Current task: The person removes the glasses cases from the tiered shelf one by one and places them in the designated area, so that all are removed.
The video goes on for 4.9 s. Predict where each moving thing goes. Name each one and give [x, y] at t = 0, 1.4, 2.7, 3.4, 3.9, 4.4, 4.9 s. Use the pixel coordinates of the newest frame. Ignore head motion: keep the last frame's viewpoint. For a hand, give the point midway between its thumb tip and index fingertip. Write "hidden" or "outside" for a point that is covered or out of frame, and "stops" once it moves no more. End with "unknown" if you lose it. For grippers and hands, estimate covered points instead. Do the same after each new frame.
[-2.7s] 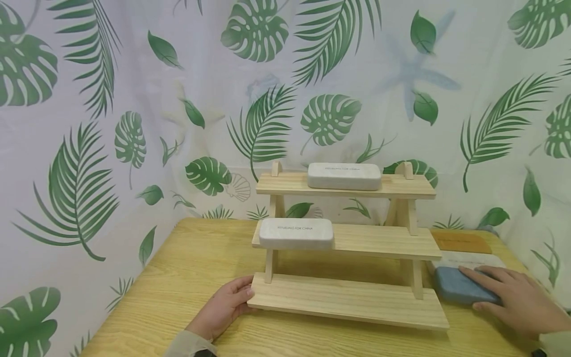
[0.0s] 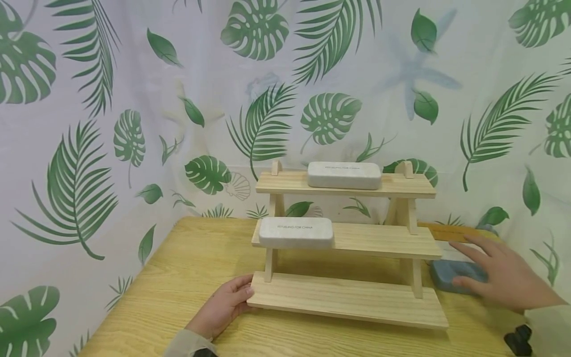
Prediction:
right hand: [444, 253] [409, 239] [347, 232] [320, 225] [310, 224] [299, 226] [299, 233]

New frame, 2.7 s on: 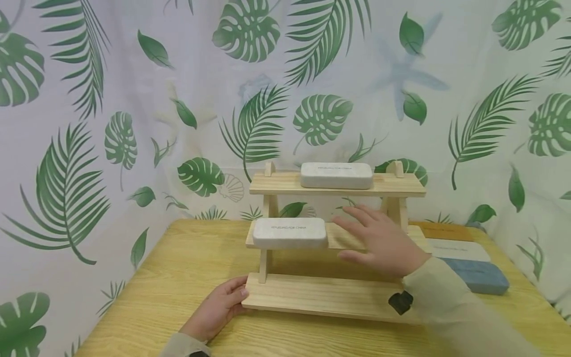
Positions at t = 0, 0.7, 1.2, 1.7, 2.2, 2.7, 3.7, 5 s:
white glasses case: [290, 232] [290, 232] [290, 232] [290, 233] [290, 233] [293, 237] [306, 245] [347, 250]
right hand: [340, 231] [314, 225] [303, 224] [293, 226] [292, 233] [297, 236] [309, 243] [348, 247]

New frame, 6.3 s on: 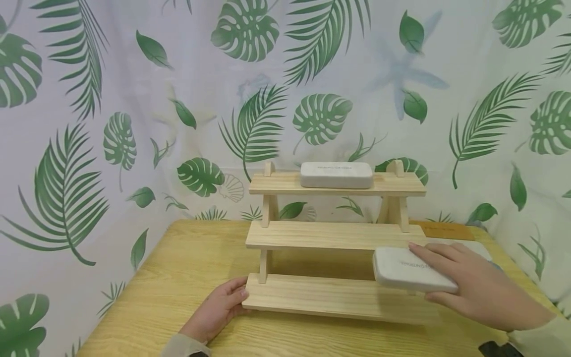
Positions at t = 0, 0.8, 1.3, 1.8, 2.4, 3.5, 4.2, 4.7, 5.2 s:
white glasses case: hidden [466, 286] [480, 296] [476, 299] [478, 299] [462, 302] stops
right hand: [412, 263] [458, 277] [467, 285] [464, 289] [464, 286] [449, 269] [428, 251] [403, 237] [375, 217]

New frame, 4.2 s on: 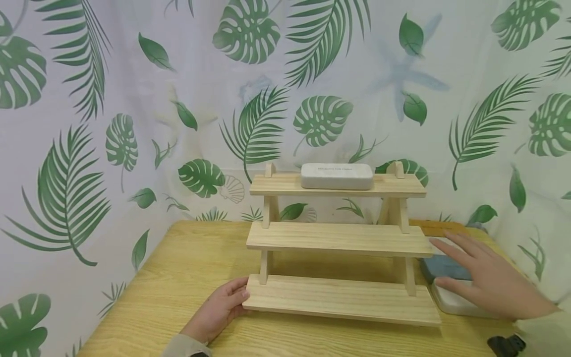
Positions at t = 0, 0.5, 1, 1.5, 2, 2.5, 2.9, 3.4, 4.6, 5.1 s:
white glasses case: [336, 177] [336, 177] [336, 177] [336, 177] [336, 177] [336, 177] [335, 177] [336, 178] [339, 185] [343, 189]
right hand: [428, 252] [403, 238] [375, 218] [359, 199] [347, 183] unknown

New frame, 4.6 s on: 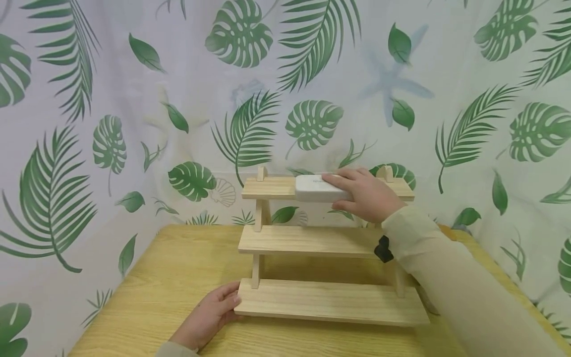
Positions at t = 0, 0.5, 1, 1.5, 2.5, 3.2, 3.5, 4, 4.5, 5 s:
white glasses case: [331, 188] [334, 192] [338, 197] [344, 209] [388, 230] [415, 250] [427, 262] [449, 280] [468, 303] [478, 321]
right hand: [332, 191] [336, 194] [339, 199] [346, 210] [391, 231] [414, 247] [425, 259] [443, 274] [459, 295] [468, 312]

